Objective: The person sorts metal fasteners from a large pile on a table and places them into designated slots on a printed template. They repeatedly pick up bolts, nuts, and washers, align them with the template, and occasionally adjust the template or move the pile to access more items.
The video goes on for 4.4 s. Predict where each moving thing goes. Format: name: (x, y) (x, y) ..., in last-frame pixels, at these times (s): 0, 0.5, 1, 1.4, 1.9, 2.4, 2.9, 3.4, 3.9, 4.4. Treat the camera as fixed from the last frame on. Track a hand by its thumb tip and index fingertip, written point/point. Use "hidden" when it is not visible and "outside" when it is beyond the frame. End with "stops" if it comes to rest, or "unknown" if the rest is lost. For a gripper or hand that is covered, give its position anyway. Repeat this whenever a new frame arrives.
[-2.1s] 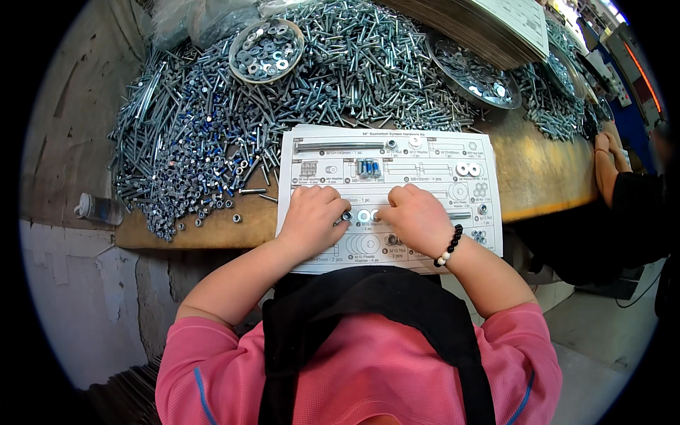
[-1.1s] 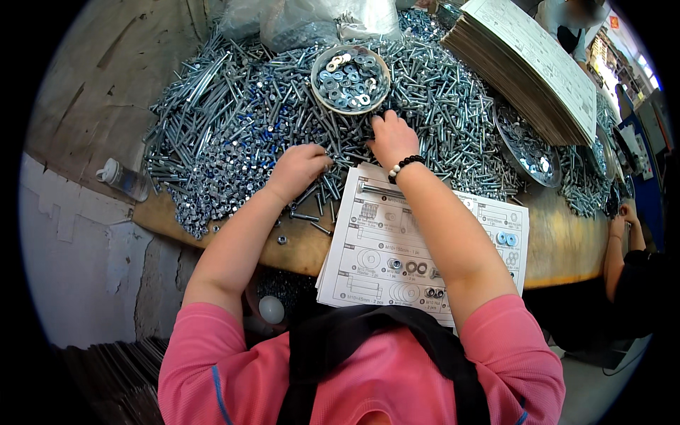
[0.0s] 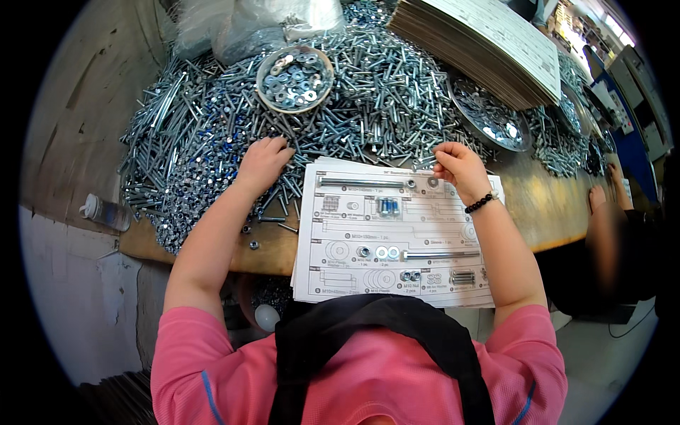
pair of silver hex bolts: (430, 160) (403, 123) (334, 143) (286, 161) (441, 202) (444, 213) (441, 211) stops
pair of silver hex bolts: hidden hidden (245, 146) (250, 150) (398, 193) (421, 204) (427, 212) (424, 207) stops
left hand: (282, 160)/(290, 150) (277, 164)/(287, 153) (248, 148)/(247, 142) (242, 155)/(243, 147) (389, 197)/(396, 185) (415, 201)/(418, 191) (418, 222)/(422, 212) (409, 210)/(411, 204) stops
right hand: (435, 151)/(431, 149) (408, 102)/(405, 101) (294, 184)/(296, 184) (292, 180)/(292, 179) (445, 204)/(445, 201) (460, 198)/(449, 186) (448, 203)/(442, 192) (447, 211)/(447, 201) (443, 222)/(449, 210) (447, 217)/(449, 210)

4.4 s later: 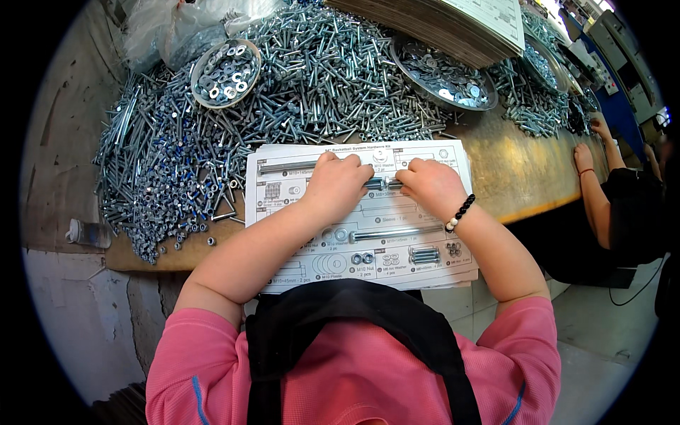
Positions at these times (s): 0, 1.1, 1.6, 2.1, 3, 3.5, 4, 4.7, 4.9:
printed hardware template sheet: (362, 216) (365, 215) (368, 217) (360, 213) (363, 214) (415, 223) (493, 224) (530, 203) (531, 200)
left hand: (364, 189)/(366, 179) (253, 170)/(257, 152) (245, 162)/(255, 144) (247, 158)/(258, 143) (248, 159)/(259, 143) (289, 161)/(299, 140) (397, 166)/(402, 147) (410, 181)/(414, 158) (384, 181)/(388, 161)
right hand: (406, 192)/(407, 183) (482, 249)/(483, 239) (473, 253)/(477, 238) (453, 259)/(450, 245) (466, 258)/(467, 243) (525, 247)/(515, 235) (519, 264)/(513, 248) (549, 231)/(544, 219) (551, 226)/(546, 215)

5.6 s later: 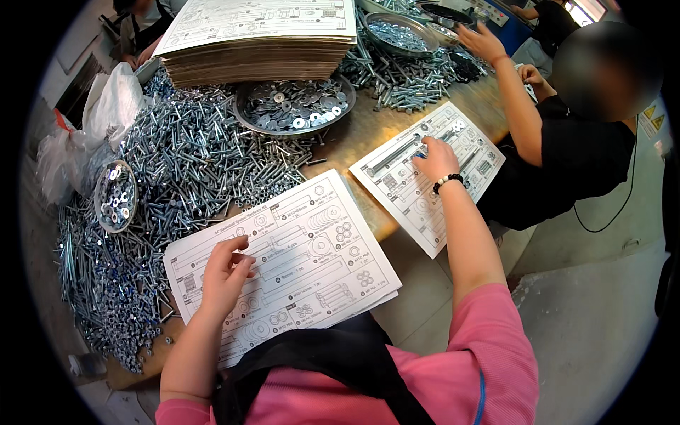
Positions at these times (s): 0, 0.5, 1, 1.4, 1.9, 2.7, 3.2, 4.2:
bunch of thin silver bolts: hidden hidden hidden hidden hidden (334, 200) (334, 283) (335, 296)
left hand: (248, 262)/(247, 240) (234, 268)/(231, 246) (249, 196)/(247, 179) (266, 175)/(271, 168) (268, 167)/(270, 157) (260, 172)/(260, 170) (322, 292)/(319, 282) (333, 306)/(331, 284)
right hand: (416, 159)/(424, 143) (409, 159)/(418, 143) (326, 163)/(327, 156) (311, 162)/(308, 161) (300, 162)/(296, 161) (336, 197)/(336, 189) (344, 265)/(340, 257) (351, 296)/(346, 281)

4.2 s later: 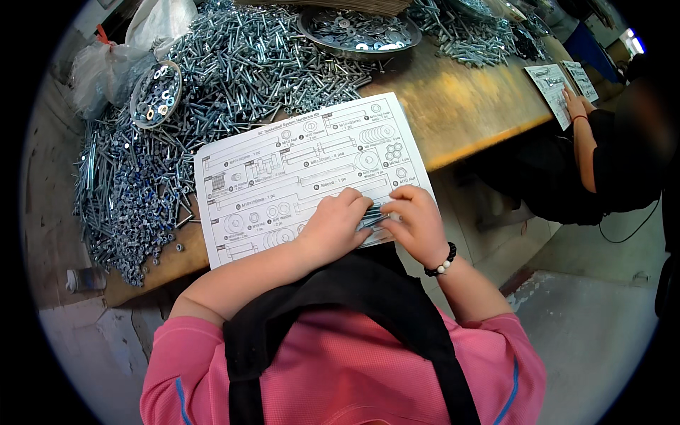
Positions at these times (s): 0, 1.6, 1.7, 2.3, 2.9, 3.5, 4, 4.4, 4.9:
bunch of small hex nuts: hidden hidden hidden hidden hidden hidden hidden (382, 98) (410, 176)
left hand: (366, 231)/(368, 207) (304, 117)/(315, 105) (309, 116)/(322, 107) (343, 110)/(361, 93) (299, 84)/(304, 74) (294, 118)/(302, 115) (283, 120)/(292, 119) (284, 125)/(289, 117) (286, 117)/(291, 113)
right hand: (388, 221)/(386, 204) (364, 96)/(365, 95) (365, 96)/(366, 95) (379, 94)/(381, 95) (367, 102)/(367, 97) (366, 101)/(363, 95) (368, 100)/(364, 96) (386, 98)/(382, 94) (417, 179)/(413, 174)

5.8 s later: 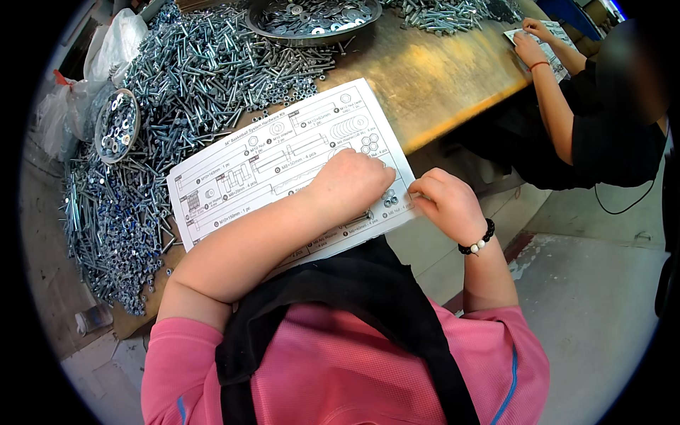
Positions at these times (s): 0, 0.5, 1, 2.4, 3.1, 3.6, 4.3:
stack of printed template sheets: (294, 183) (294, 183) (294, 183) (294, 183) (283, 191) stops
left hand: (372, 188)/(368, 185) (369, 197)/(368, 179) (382, 207)/(384, 189) (331, 220)/(337, 205) (215, 221)/(192, 195) (174, 162)/(165, 143) (156, 156)/(154, 153)
right hand: (418, 199)/(415, 192) (399, 201)/(393, 183) (402, 203)/(396, 187) (389, 203)/(379, 187) (367, 115)/(364, 89) (229, 130)/(222, 118) (198, 120)/(201, 116)

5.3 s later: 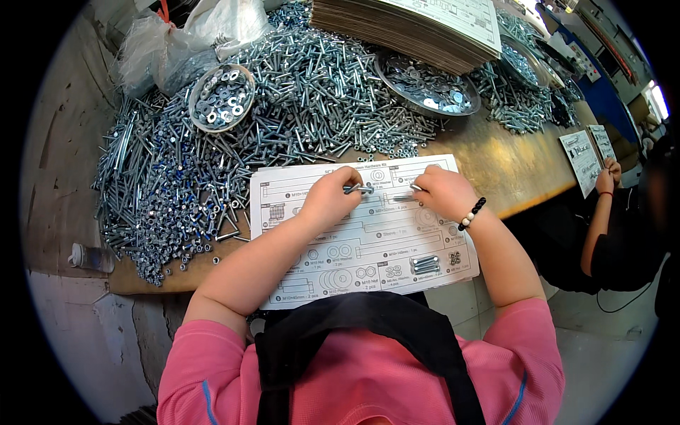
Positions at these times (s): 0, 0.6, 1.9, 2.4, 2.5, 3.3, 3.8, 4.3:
pair of silver hex bolts: (358, 189) (355, 195) hidden (347, 210) (347, 210) (347, 210) (347, 210) hidden
pair of silver hex bolts: (416, 188) (401, 195) (406, 197) stops
short blue-tipped bolts: hidden hidden hidden hidden hidden (212, 216) (311, 185) (334, 207)
short blue-tipped bolts: hidden hidden hidden (215, 228) (214, 227) (203, 215) (254, 211) (323, 205)
left hand: (358, 194)/(357, 185) (348, 197)/(350, 180) (221, 237)/(215, 224) (216, 242)/(215, 235) (213, 243)/(211, 235) (208, 233)/(209, 225) (236, 219)/(235, 209) (322, 208)/(324, 204)
right hand: (420, 193)/(420, 189) (406, 197)/(405, 187) (305, 208)/(304, 203) (228, 216)/(223, 212) (225, 216)/(221, 213) (223, 228)/(225, 227) (317, 186)/(312, 180) (347, 208)/(344, 205)

